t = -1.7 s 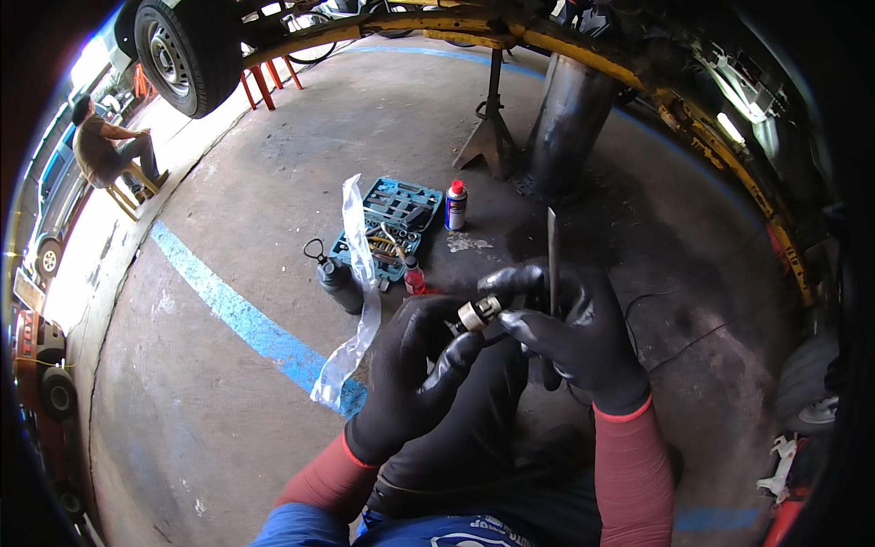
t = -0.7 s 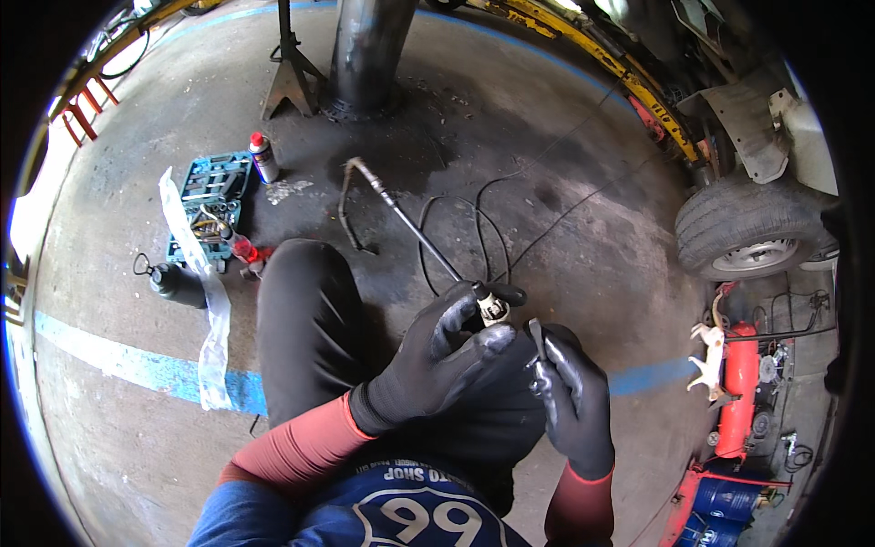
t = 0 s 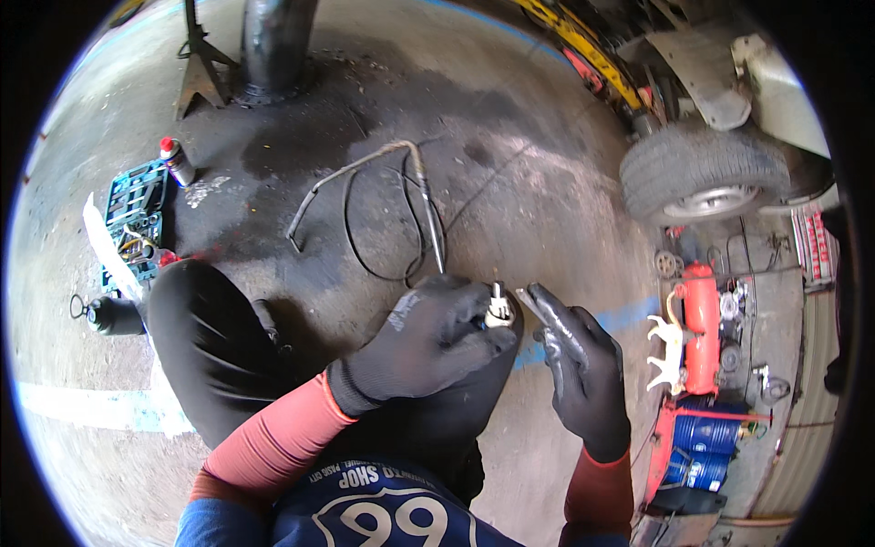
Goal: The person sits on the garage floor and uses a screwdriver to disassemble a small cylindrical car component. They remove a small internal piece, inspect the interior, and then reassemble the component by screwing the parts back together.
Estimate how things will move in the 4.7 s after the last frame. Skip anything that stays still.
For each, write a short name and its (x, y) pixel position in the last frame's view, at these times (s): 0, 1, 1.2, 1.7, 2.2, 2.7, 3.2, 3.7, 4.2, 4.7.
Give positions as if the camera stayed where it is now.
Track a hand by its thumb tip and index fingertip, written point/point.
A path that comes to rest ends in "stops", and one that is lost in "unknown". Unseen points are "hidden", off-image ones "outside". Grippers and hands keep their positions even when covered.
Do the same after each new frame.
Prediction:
black-handled flathead screwdriver: (550, 323) (548, 393) (548, 397) (539, 389) stops
small cylindrical cable-end connector: (499, 310) (511, 357) (515, 366) (516, 371) (520, 370) (520, 366) stops
long bent sheathed cable: (414, 153) (482, 252) (474, 247) (449, 238) (446, 236) (446, 236) (446, 235) (456, 242) stops
left hand: (510, 345)/(493, 320) (504, 360)/(513, 344) (508, 371)/(516, 354) (507, 384)/(515, 359) (513, 382)/(518, 361) (514, 378)/(518, 356) (515, 380)/(519, 356) (517, 371)/(524, 345) (520, 350)/(526, 342) (514, 348)/(523, 334)
right hand: (554, 340)/(540, 291) (548, 409)/(550, 369) (554, 413)/(546, 375) (565, 414)/(547, 382) (566, 407)/(550, 377) (561, 407)/(548, 373) (565, 403)/(549, 372) (560, 405)/(548, 368) stops

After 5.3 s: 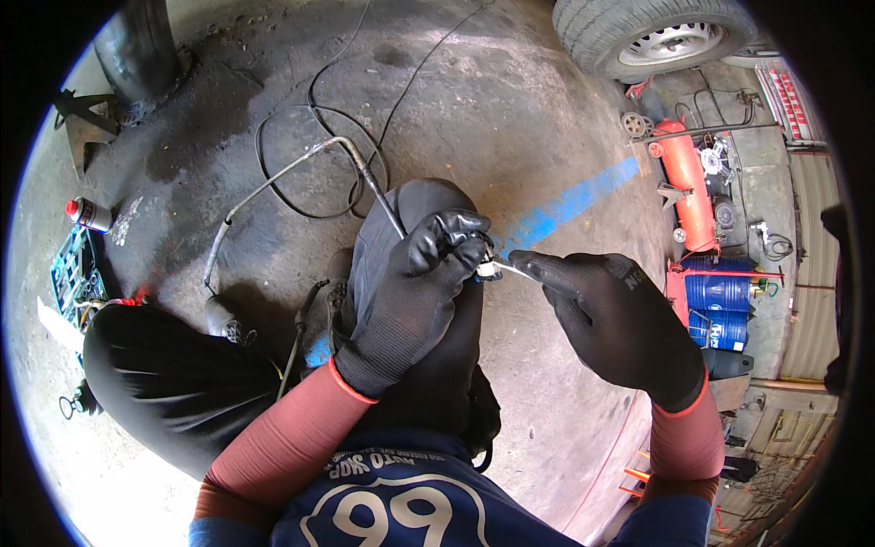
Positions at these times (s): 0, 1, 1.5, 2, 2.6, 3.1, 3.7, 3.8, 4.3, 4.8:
black-handled flathead screwdriver: (535, 280) (523, 269) (530, 268) (537, 272) (535, 291) (520, 280) (516, 279) (519, 279) (533, 283) (526, 283)
left hand: (477, 249)/(485, 228) (476, 238)/(481, 219) (468, 232)/(475, 218) (471, 235)/(488, 220) (494, 255)/(501, 252) (491, 256)/(496, 256) (484, 248)/(494, 249) (483, 246)/(493, 248) (470, 256)/(484, 251) (468, 247)/(479, 247)
right hand: (560, 289)/(527, 258) (554, 288)/(523, 252) (549, 281)/(520, 247) (556, 282)/(525, 247) (562, 303)/(531, 266) (559, 305)/(523, 267) (555, 312)/(519, 260) (557, 311)/(522, 261) (550, 295)/(521, 258) (543, 296)/(517, 255)

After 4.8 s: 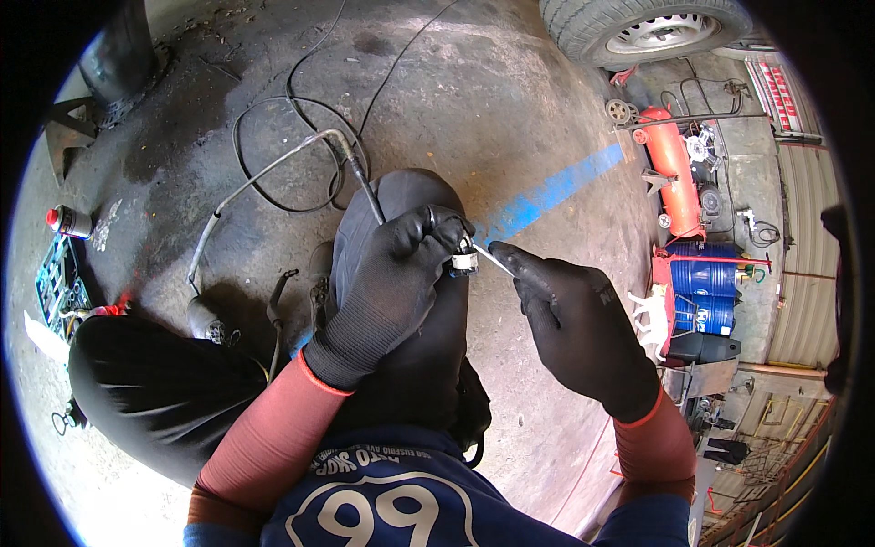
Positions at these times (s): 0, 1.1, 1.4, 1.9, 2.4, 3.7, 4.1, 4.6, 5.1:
black-handled flathead screwdriver: (514, 276) (509, 263) (550, 230) (643, 303) (567, 383) (608, 358) (578, 387) (574, 392) (554, 398)
small cylindrical cable-end connector: (465, 258) (469, 267) (474, 263) (476, 269) (474, 273) (490, 294) (483, 290) (481, 287) (473, 287)
left hand: (453, 240)/(464, 240) (461, 244)/(474, 239) (471, 241)/(479, 244) (467, 244)/(480, 241) (475, 246)/(478, 250) (478, 271)/(483, 267) (483, 263)/(481, 264) (468, 262)/(476, 263) (457, 284)/(488, 248)
right hand: (532, 290)/(504, 247) (551, 288)/(527, 251) (588, 260)/(544, 203) (608, 314)/(588, 262) (482, 303)/(492, 278) (503, 298)/(505, 288) (496, 302)/(497, 287) (496, 302)/(496, 284) (489, 305)/(491, 286)

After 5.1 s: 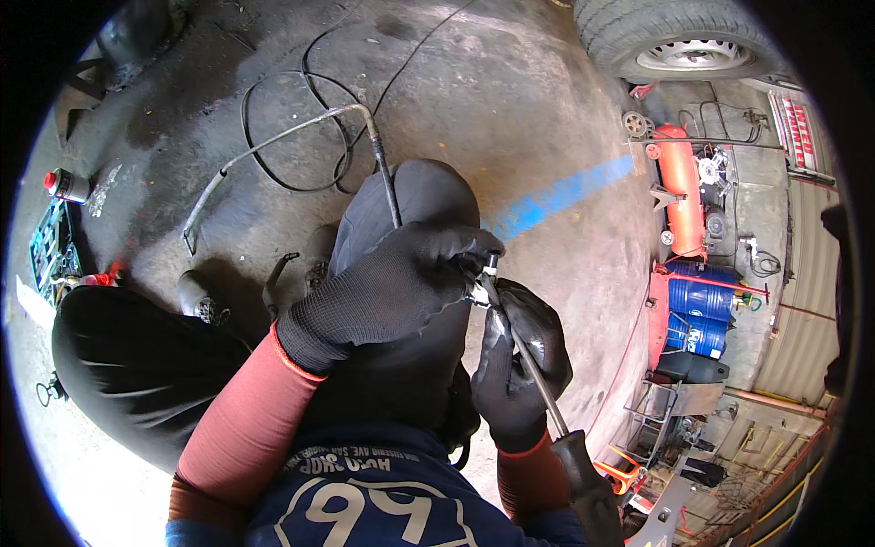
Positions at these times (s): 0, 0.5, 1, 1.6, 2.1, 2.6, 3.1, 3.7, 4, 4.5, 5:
black-handled flathead screwdriver: (556, 417) (554, 417) (586, 409) (525, 334) (502, 332) (502, 336) (503, 338) (487, 330) (497, 321) (558, 379) (554, 349)
small cylindrical cable-end connector: (483, 291) (483, 291) (488, 287) (488, 284) (485, 285) (483, 281) (480, 282) (476, 288) (470, 290) (436, 293) (420, 299)
long bent sheathed cable: (364, 109) (364, 107) (366, 107) (371, 108) (367, 108) (368, 109) (368, 110) (375, 110) (388, 108) (408, 110) (411, 109)
left hand: (466, 287)/(503, 252) (459, 284)/(502, 251) (465, 280)/(498, 246) (473, 273)/(499, 229) (475, 271)/(492, 229) (468, 272)/(488, 237) (461, 273)/(481, 244) (471, 286)/(488, 250) (459, 279)/(477, 246) (428, 276)/(441, 243) (409, 289)/(413, 250)
right hand: (499, 313)/(504, 293) (501, 317)/(506, 296) (538, 315)/(541, 293) (514, 283)/(509, 254) (513, 286)/(494, 245) (515, 286)/(494, 251) (506, 283)/(490, 251) (494, 286)/(495, 256) (505, 278)/(519, 236) (520, 347)/(503, 295) (493, 327)/(478, 308)

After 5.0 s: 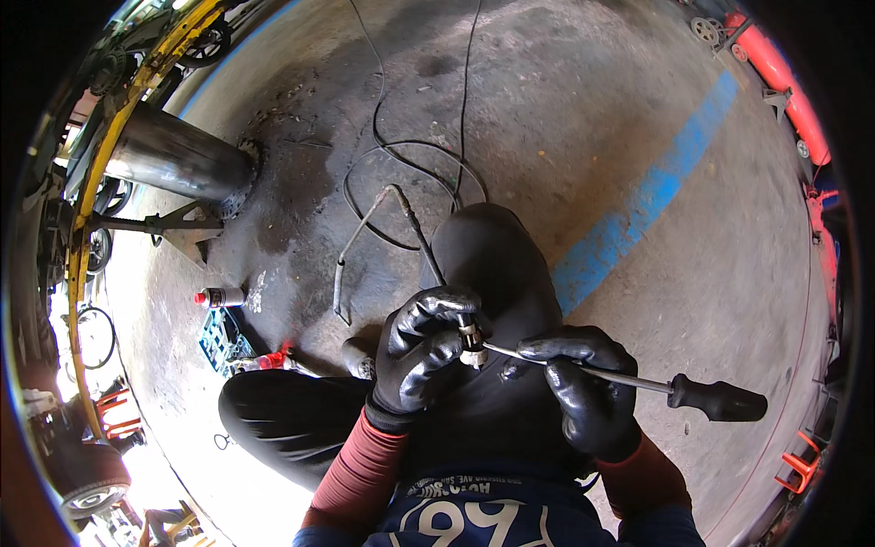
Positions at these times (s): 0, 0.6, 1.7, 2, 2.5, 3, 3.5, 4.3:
black-handled flathead screwdriver: (633, 382) (624, 384) (598, 404) (576, 410) (539, 416) hidden hidden hidden
small cylindrical cable-end connector: (473, 351) (475, 348) (464, 353) (492, 345) (478, 332) (535, 338) (552, 338) (563, 341)
long bent sheathed cable: (396, 189) (396, 190) (397, 190) (400, 192) (397, 216) (382, 213) (373, 213) (369, 217)
left hand: (450, 348)/(465, 305) (454, 340)/(472, 300) (433, 340)/(450, 312) (473, 331)/(481, 295) (438, 274)/(450, 241) (492, 307)/(498, 271) (502, 306)/(499, 269) (508, 322)/(508, 292)
right hand: (552, 367)/(531, 350) (541, 366)/(519, 352) (536, 378)/(511, 347) (521, 361)/(522, 322) (473, 357)/(490, 320) (594, 275)/(590, 260) (589, 326)/(595, 305) (546, 365)/(561, 336)

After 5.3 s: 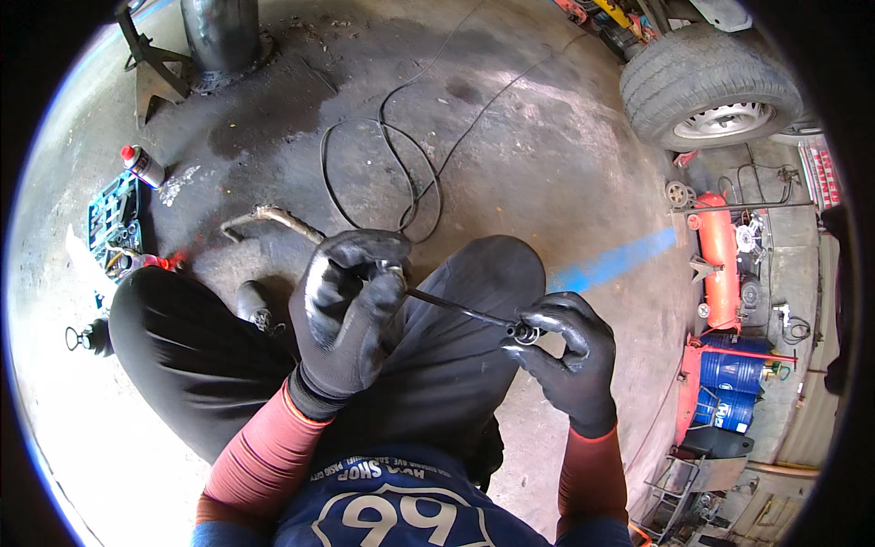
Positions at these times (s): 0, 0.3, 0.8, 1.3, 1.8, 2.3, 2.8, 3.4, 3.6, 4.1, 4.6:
small cylindrical cable-end connector: (525, 334) (532, 336) (545, 334) (545, 341) (537, 312) (541, 302) (354, 48) (294, 155) (312, 161) (310, 163) (302, 164)
long bent sheathed cable: (301, 227) (302, 248) (305, 285) (316, 317) (302, 303) (261, 247) (246, 156) (320, 254) (334, 286) (331, 278) (312, 276)
left hand: (382, 279)/(387, 247) (397, 305)/(402, 275) (431, 347)/(434, 314) (449, 368)/(457, 338) (444, 347)/(451, 314) (380, 281)/(378, 248) (200, 147)/(220, 127) (250, 95)/(273, 65) (309, 129)/(319, 98) (326, 153)/(324, 83) (341, 157)/(331, 68)
right hand: (509, 350)/(525, 319) (526, 355)/(528, 316) (537, 353)/(542, 311) (539, 354)/(542, 325) (528, 311)/(543, 295) (508, 320)/(529, 264) (316, 108)/(356, 1) (276, 195)/(291, 119) (292, 196)/(315, 136) (311, 191)/(307, 123) (307, 195)/(305, 136)

